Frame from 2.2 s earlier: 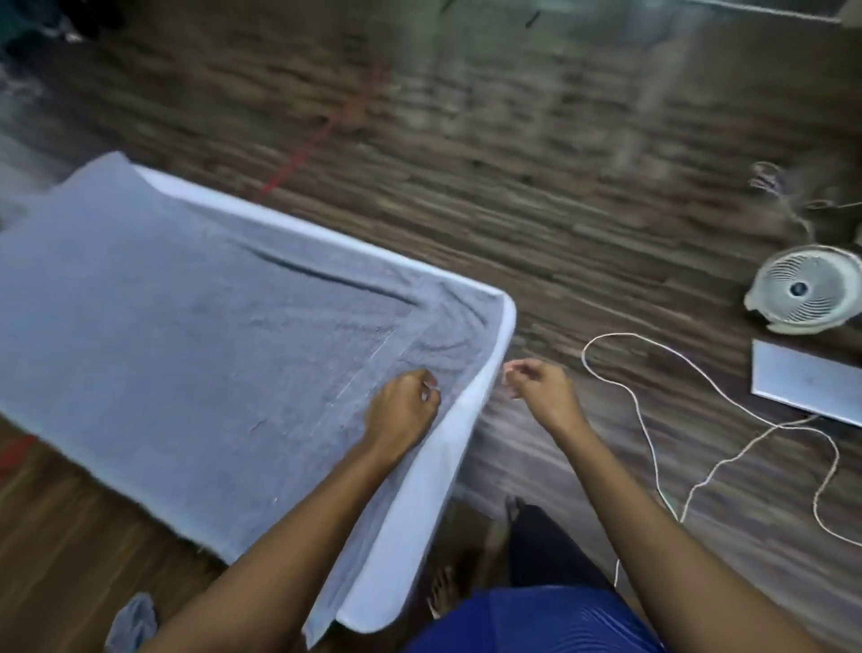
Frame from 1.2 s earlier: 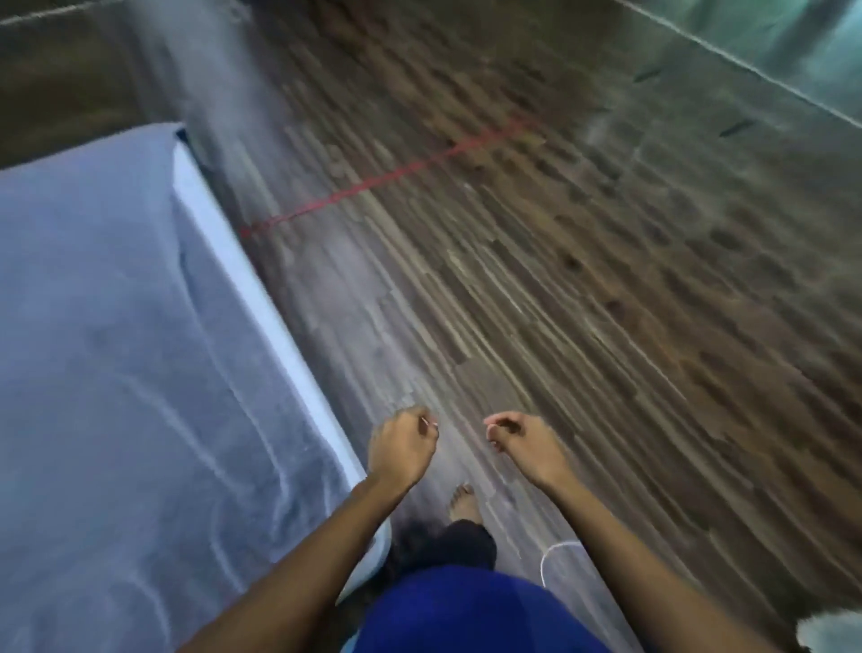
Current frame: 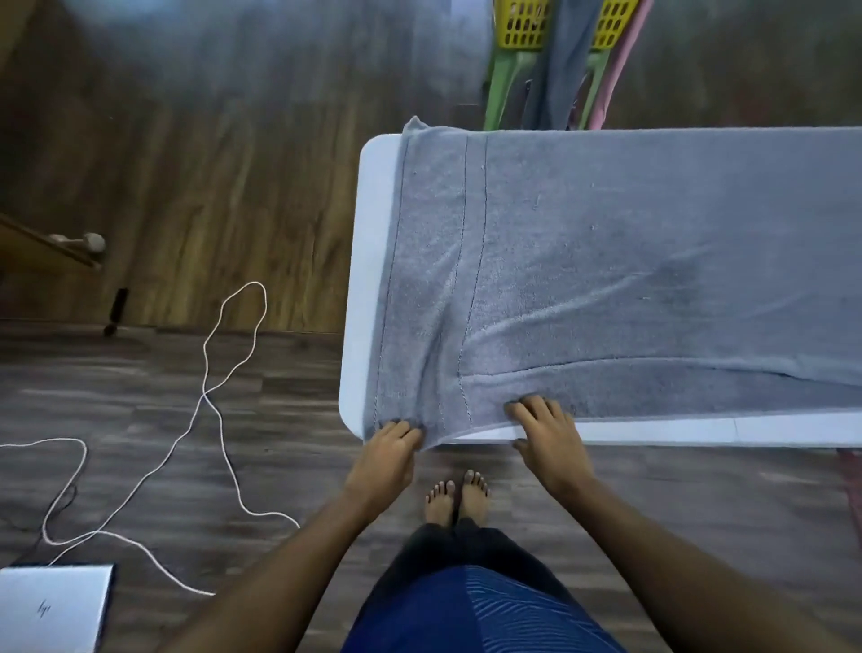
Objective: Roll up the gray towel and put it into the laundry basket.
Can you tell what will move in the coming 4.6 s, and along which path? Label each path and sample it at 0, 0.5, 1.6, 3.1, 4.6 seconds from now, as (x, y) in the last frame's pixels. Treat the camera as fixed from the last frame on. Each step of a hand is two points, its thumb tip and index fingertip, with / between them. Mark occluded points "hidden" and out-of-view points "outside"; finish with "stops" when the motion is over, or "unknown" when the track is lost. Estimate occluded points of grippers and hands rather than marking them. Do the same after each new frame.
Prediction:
gray towel: (660, 269) (674, 283) (619, 273) (584, 284) (577, 283)
left hand: (403, 460)/(418, 449) (399, 491)/(405, 485) (644, 462)/(653, 434) outside outside
right hand: (518, 458)/(512, 418) (518, 491)/(512, 480) (761, 457)/(747, 437) outside outside

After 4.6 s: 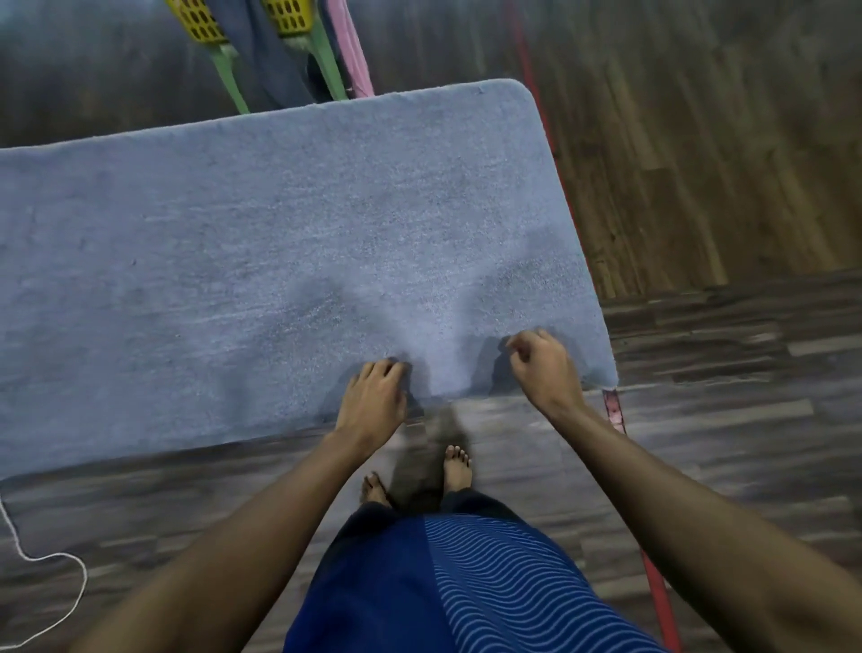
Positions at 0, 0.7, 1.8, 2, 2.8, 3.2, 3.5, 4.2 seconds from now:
gray towel: (290, 276) (309, 268) (309, 268) (309, 268) (309, 268) (39, 239) (59, 239) (41, 235)
left hand: (399, 390)/(403, 368) outside outside outside outside outside outside outside
right hand: (516, 351)/(509, 348) (92, 452)/(86, 457) outside outside outside outside outside outside

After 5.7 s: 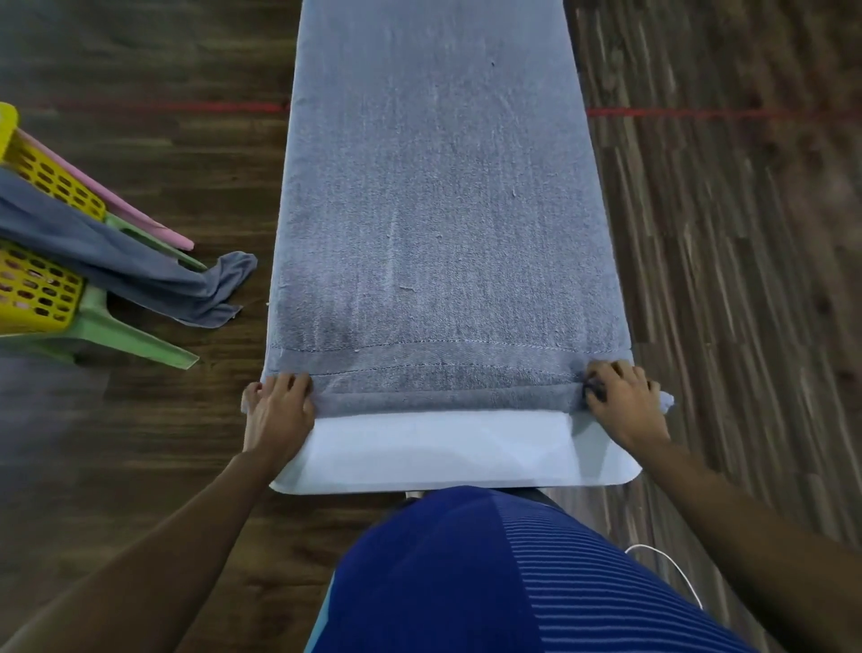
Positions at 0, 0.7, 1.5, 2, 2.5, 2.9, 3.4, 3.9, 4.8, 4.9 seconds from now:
left hand: (305, 402)/(303, 399) (317, 415)/(328, 400) (334, 423)/(343, 395) (334, 402)/(338, 401) (348, 418)/(353, 393) (339, 412)/(347, 402) (335, 403)/(343, 388) (350, 409)/(352, 411) (345, 384)/(347, 382) (341, 384)/(346, 370)
right hand: (593, 395)/(595, 380) (591, 402)/(584, 390) (576, 413)/(569, 386) (572, 395)/(570, 388) (572, 409)/(566, 381) (568, 408)/(558, 384) (576, 399)/(572, 387) (566, 398)/(564, 391) (575, 385)/(573, 372) (576, 390)/(575, 367)

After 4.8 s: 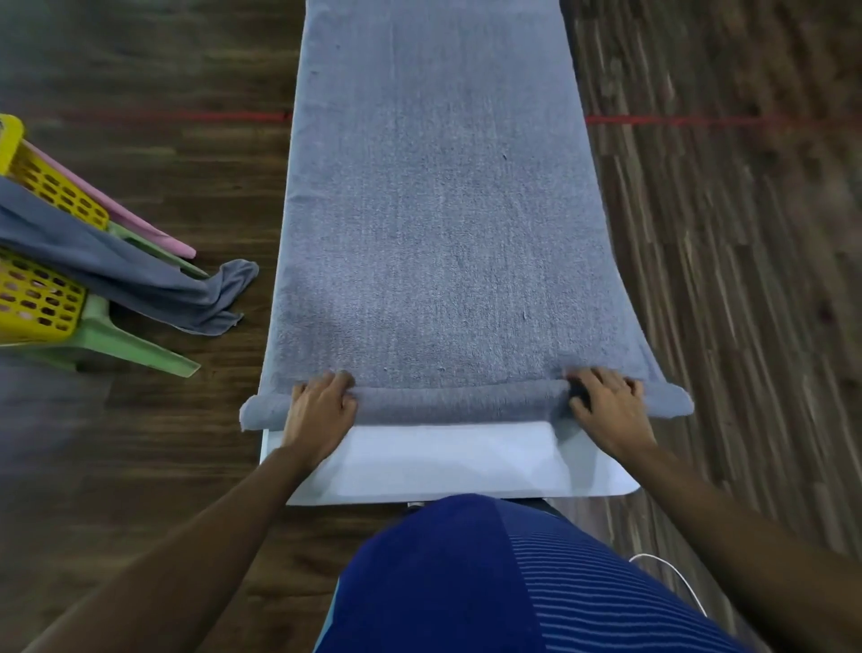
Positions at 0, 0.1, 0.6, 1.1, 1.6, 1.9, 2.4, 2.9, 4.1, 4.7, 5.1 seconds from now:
gray towel: (444, 218) (445, 217) (444, 225) (444, 220) (444, 219) (448, 217) (445, 214) (444, 231) (447, 238) stops
left hand: (347, 395)/(349, 393) (343, 395)/(348, 380) (359, 416)/(355, 424) (356, 426)/(362, 393) (367, 431)/(365, 400) (355, 409)/(359, 400) (364, 405)/(368, 384) (357, 400)/(352, 412) (355, 429)/(363, 393) (362, 415)/(370, 380) (365, 385)/(361, 386)
right hand: (578, 395)/(575, 382) (579, 400)/(577, 378) (561, 405)/(554, 395) (564, 419)/(555, 388) (563, 404)/(555, 391) (565, 405)/(555, 394) (566, 409)/(561, 380) (565, 393)/(562, 392) (558, 425)/(550, 390) (553, 412)/(544, 379) (551, 384)/(543, 365)

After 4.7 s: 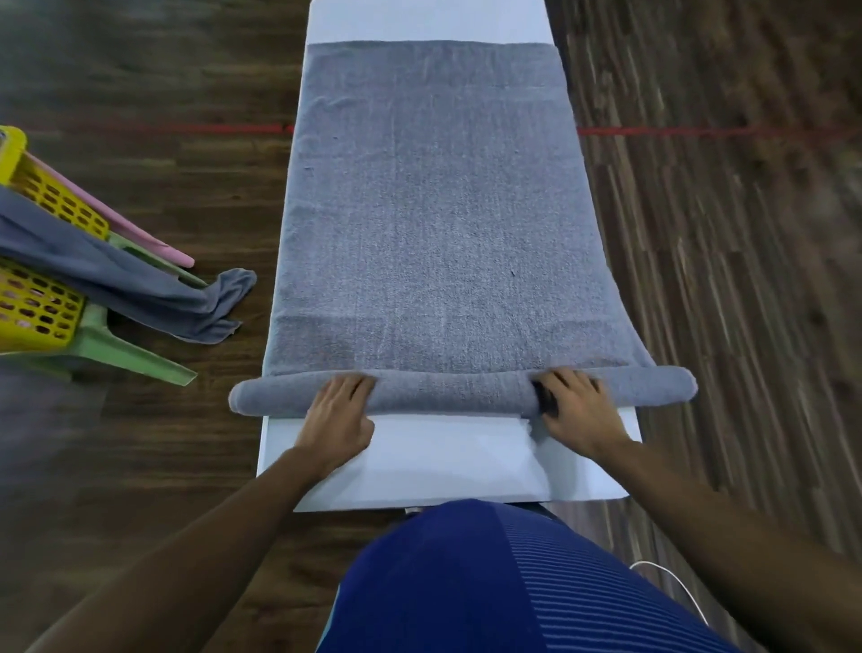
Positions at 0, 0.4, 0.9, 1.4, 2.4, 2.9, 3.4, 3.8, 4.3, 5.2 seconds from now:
gray towel: (442, 245) (442, 246) (441, 235) (443, 260) (445, 270) (447, 278) (447, 297) (447, 292) (449, 306) (451, 314)
left hand: (360, 420)/(367, 385) (362, 389)/(359, 390) (349, 395)/(357, 368) (357, 375)/(359, 366) (354, 406)/(355, 371) (367, 373)/(365, 360) (364, 383)/(360, 376) (356, 403)/(365, 369) (364, 376)/(357, 364) (354, 380)/(354, 356)
right hand: (549, 415)/(540, 383) (546, 388)/(539, 369) (548, 384)/(538, 357) (546, 368)/(549, 363) (533, 401)/(535, 364) (528, 377)/(539, 358) (539, 373)/(538, 357) (544, 395)/(536, 365) (524, 377)/(538, 360) (530, 383)/(524, 349)

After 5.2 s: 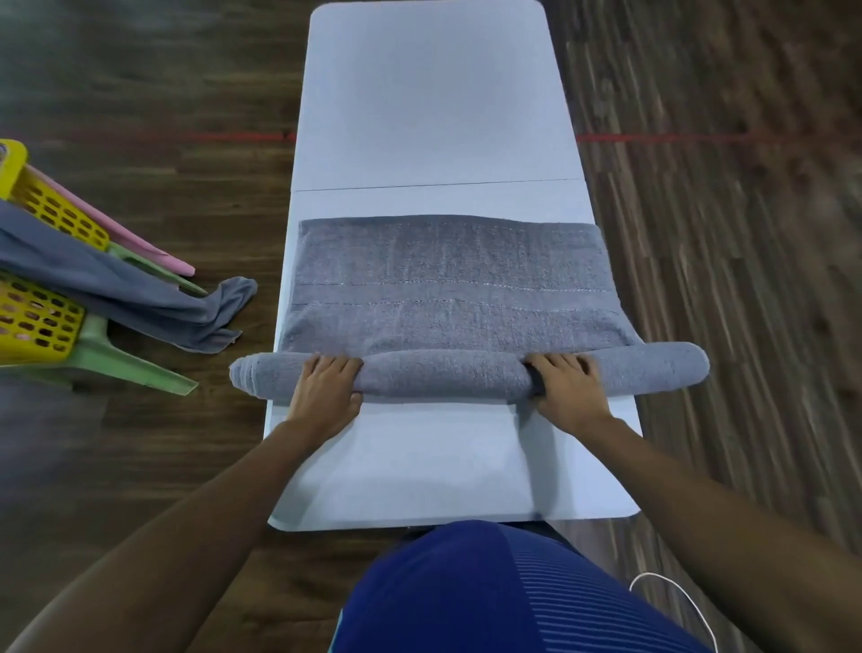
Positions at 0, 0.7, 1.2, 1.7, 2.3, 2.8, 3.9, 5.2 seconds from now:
gray towel: (454, 329) (453, 351) (453, 363) (451, 376) (451, 369) (457, 358) (459, 355) (230, 411)
left hand: (355, 396)/(355, 372) (376, 430)/(362, 379) (353, 384)/(349, 371) (357, 390)/(346, 394) (365, 389)/(358, 368) (343, 380)/(324, 348) (398, 383)/(399, 369) (129, 475)/(120, 455)
right hand: (534, 399)/(527, 364) (536, 395)/(529, 360) (537, 378)/(541, 359) (532, 386)/(530, 375) (544, 379)/(534, 355) (562, 372)/(569, 336) (416, 360)/(504, 319) (197, 416)/(222, 352)

